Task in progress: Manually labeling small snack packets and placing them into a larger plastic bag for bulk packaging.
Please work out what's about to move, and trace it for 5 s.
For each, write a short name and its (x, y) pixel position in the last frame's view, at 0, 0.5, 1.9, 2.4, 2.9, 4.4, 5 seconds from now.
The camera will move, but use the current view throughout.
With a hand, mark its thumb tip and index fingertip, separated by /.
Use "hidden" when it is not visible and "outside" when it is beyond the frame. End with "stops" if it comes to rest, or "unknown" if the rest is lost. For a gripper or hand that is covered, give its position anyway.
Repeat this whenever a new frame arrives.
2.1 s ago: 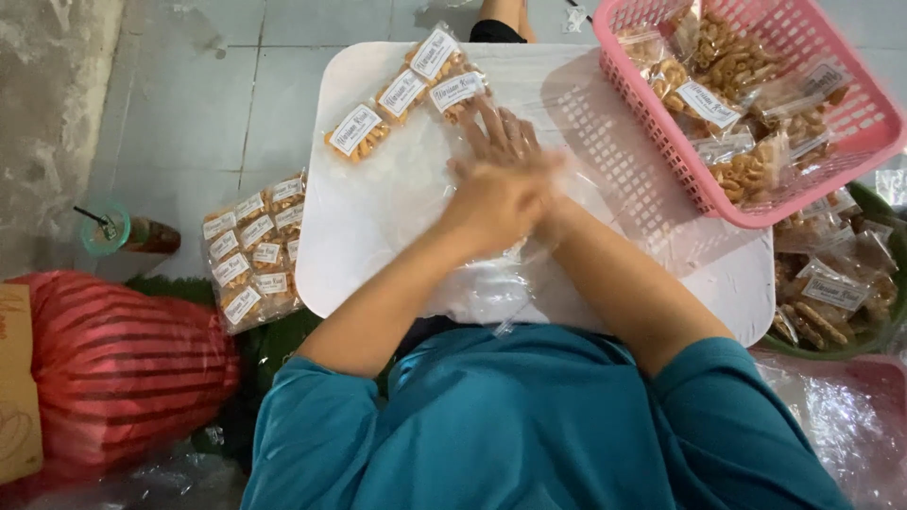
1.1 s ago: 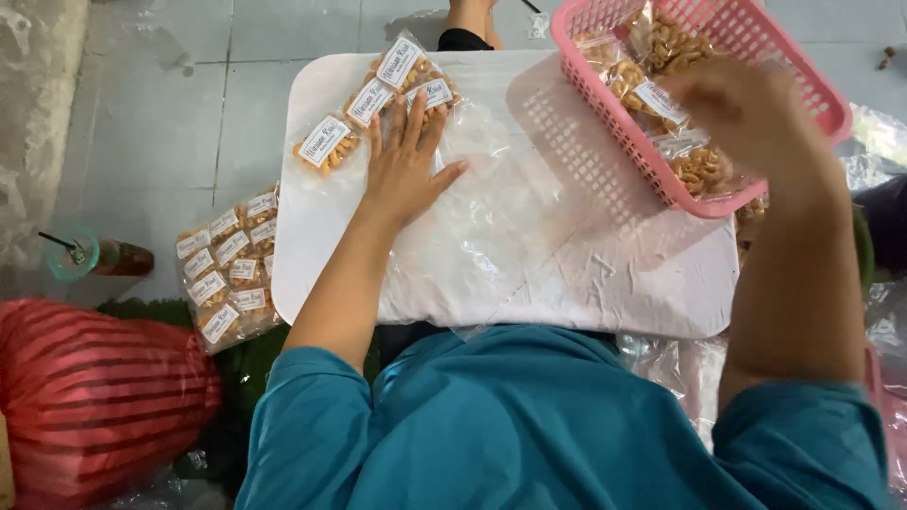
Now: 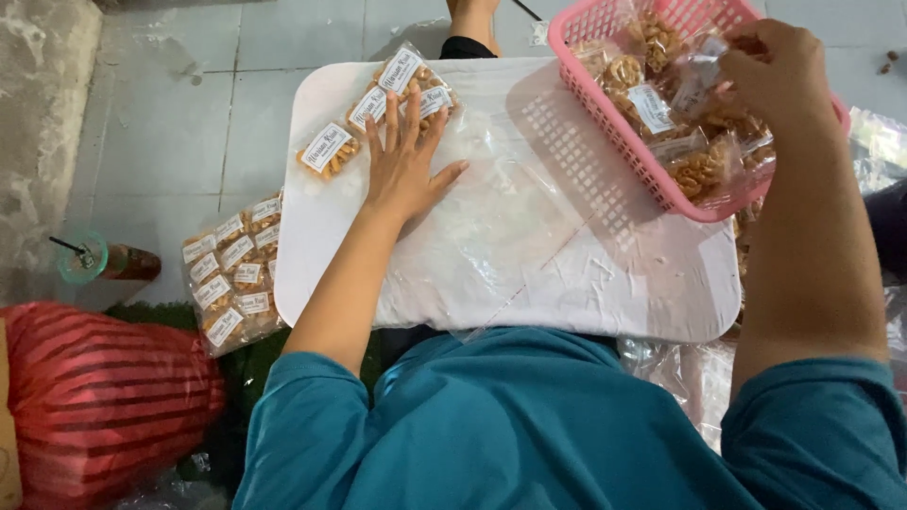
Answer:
labeled snack packet: (704, 82) (554, 143) (748, 43) (681, 48) stops
labeled snack packet: hidden hidden hidden (720, 96) (714, 83) (520, 194) (661, 121)
left hand: (465, 163)/(444, 107) (509, 200)/(495, 137) (491, 185)/(493, 163) (494, 186)/(498, 166) (494, 184)/(498, 169) (515, 208)/(508, 193) (529, 225)/(526, 203)
right hand: (733, 62)/(734, 40) (602, 132)/(582, 101) (771, 24)/(792, 20) (770, 38)/(755, 44) (770, 93)/(756, 78) (531, 210)/(540, 165) (699, 133)/(732, 107)

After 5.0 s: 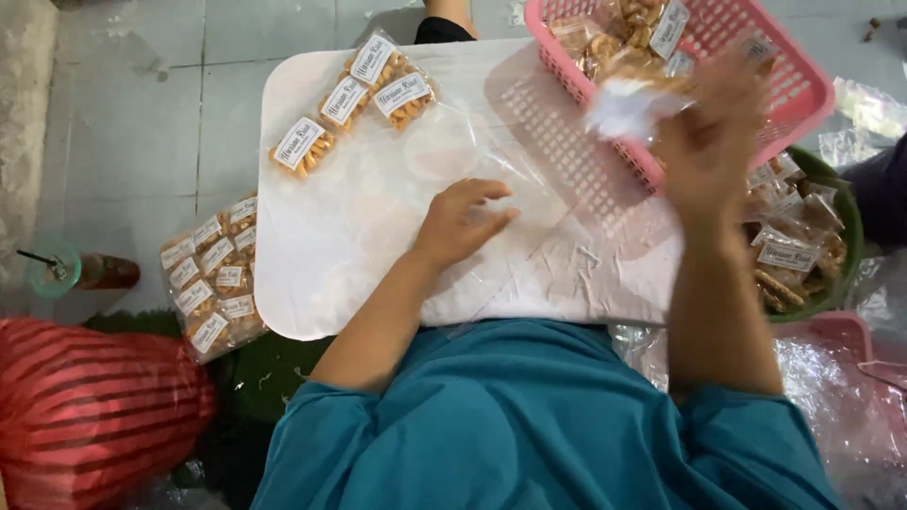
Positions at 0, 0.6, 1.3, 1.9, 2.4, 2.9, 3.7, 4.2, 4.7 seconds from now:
labeled snack packet: (660, 31) (660, 31) (639, 37) (530, 149) (467, 192) (459, 212) (479, 215) (491, 226) (491, 244)
labeled snack packet: (633, 108) hidden hidden (670, 83) stops
left hand: (510, 218)/(506, 196) (542, 243)/(534, 185) (552, 247)/(547, 188) (537, 195)/(528, 153) (483, 162)/(483, 146) (471, 168)/(476, 170) (497, 196)/(492, 193) (502, 205)/(505, 199) (498, 205)/(507, 211)
right hand: (673, 118)/(703, 91) (688, 37)/(686, 28) (640, 62)/(657, 39) (552, 185)/(600, 102) (483, 219)/(509, 200) (508, 196)/(512, 182) (563, 160)/(541, 150) (529, 196)/(515, 183) (524, 207)/(518, 206)

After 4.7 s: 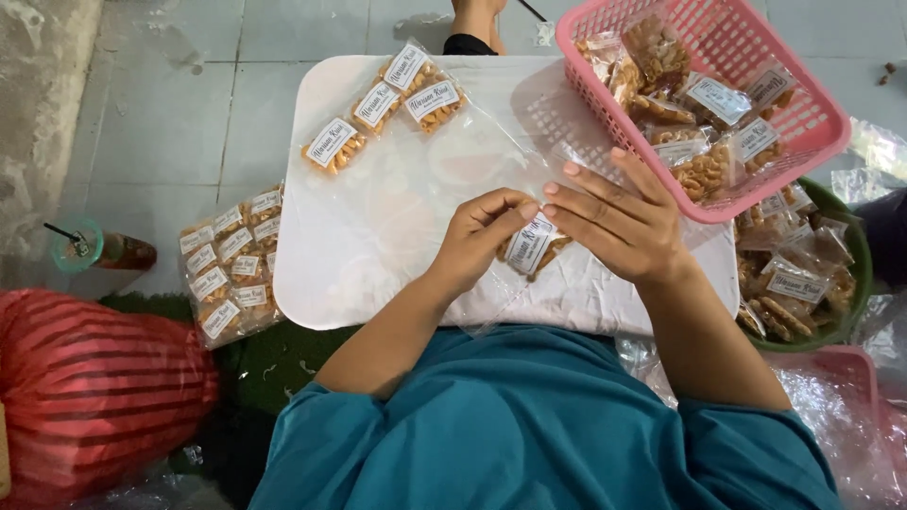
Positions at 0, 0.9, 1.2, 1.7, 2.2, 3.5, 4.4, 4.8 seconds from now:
labeled snack packet: (533, 242) (524, 243) (521, 246) (514, 246) (505, 236) (505, 225) (577, 216) (578, 221)
left hand: (527, 209)/(535, 216) (528, 210)/(524, 216) (521, 228)/(507, 219) (516, 207)/(489, 213) (494, 193)/(475, 189) (500, 218)/(479, 177) (509, 272)/(499, 225) (496, 250)/(500, 226)
right hand: (557, 212)/(550, 210) (540, 215)/(529, 204) (532, 233)/(524, 213) (522, 244)/(519, 220) (514, 266)/(497, 242) (530, 251)/(504, 243) (591, 229)/(593, 215) (592, 232)/(596, 220)

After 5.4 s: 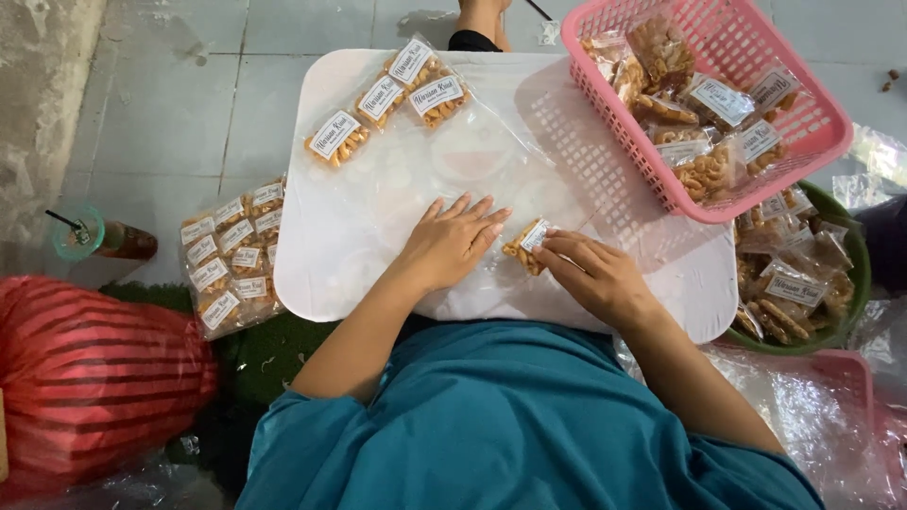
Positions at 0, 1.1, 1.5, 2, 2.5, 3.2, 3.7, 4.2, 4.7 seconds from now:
labeled snack packet: (531, 244) (514, 211) (510, 204) (506, 206) hidden hidden hidden (428, 192) (408, 154)
left hand: (497, 227)/(506, 213) (497, 224)/(511, 204) (498, 221)/(509, 206) (499, 221)/(511, 203) (498, 213)/(511, 189) (499, 213)/(513, 189) (507, 219)/(522, 194) (521, 243)/(536, 204) (524, 245)/(539, 209)
right hand: (547, 258)/(538, 254) (510, 237)/(503, 235) (520, 226)/(502, 214) (511, 232)/(510, 225) (513, 214)/(501, 202) (501, 219)/(505, 211) (505, 237)/(495, 225) (455, 242)/(436, 194) (431, 210)/(419, 160)

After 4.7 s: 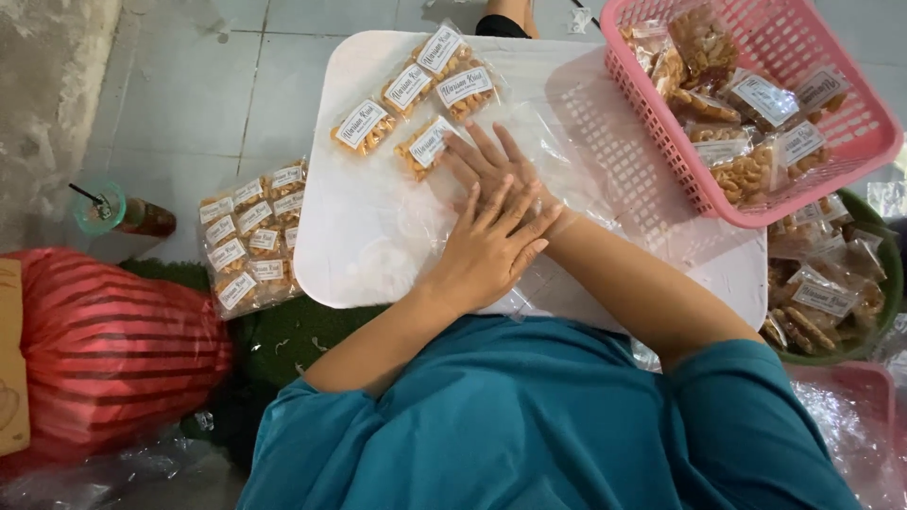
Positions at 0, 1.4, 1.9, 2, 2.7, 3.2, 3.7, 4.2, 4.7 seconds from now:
labeled snack packet: (466, 91) (466, 91) (466, 91) (462, 78) (472, 76) (481, 70) (476, 73) stops
labeled snack packet: (428, 146) (431, 119) (426, 113) (427, 114) (434, 110) hidden hidden hidden (434, 119)
labeled snack packet: (703, 106) (703, 106) (703, 106) (703, 106) (703, 106) (703, 106) (708, 107) (727, 55) (609, 129)
left hand: (546, 244)/(563, 207) (459, 179)/(426, 128) (458, 179)/(431, 129) (460, 180)/(433, 130) (464, 171)/(429, 120) (496, 141)/(474, 86) (499, 141)/(470, 86) (501, 136)/(470, 86) (596, 165)/(578, 98)
right hand: (449, 205)/(439, 152) (456, 194)/(439, 158) (457, 176)/(439, 143) (463, 170)/(447, 126) (462, 152)/(459, 106) (495, 187)/(495, 141) (737, 145)/(732, 95) (759, 88)/(758, 65) (627, 153)/(637, 132)

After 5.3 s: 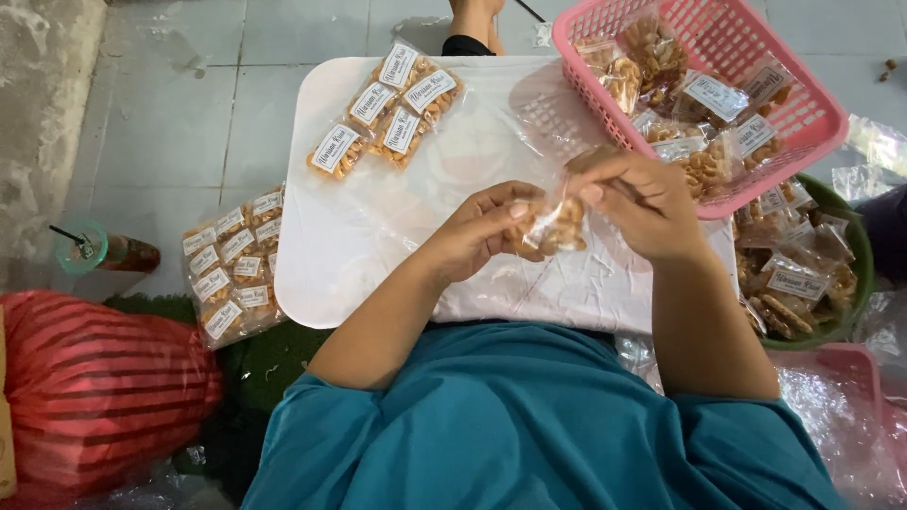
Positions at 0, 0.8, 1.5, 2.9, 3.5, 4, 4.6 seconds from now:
labeled snack packet: (550, 222) (536, 263) (538, 221) (523, 207) (510, 230) (581, 239) (562, 253)
left hand: (523, 205)/(543, 195) (527, 253)/(545, 243) (519, 196)/(517, 205) (519, 202)/(512, 179) (508, 207)/(493, 192) (500, 265)/(489, 219) (511, 260)/(499, 219)
right hand: (584, 191)/(571, 185) (558, 226)/(550, 243) (545, 202)/(562, 138) (543, 200)/(541, 159) (519, 241)/(515, 243) (596, 243)/(590, 247) (579, 262)/(574, 265)

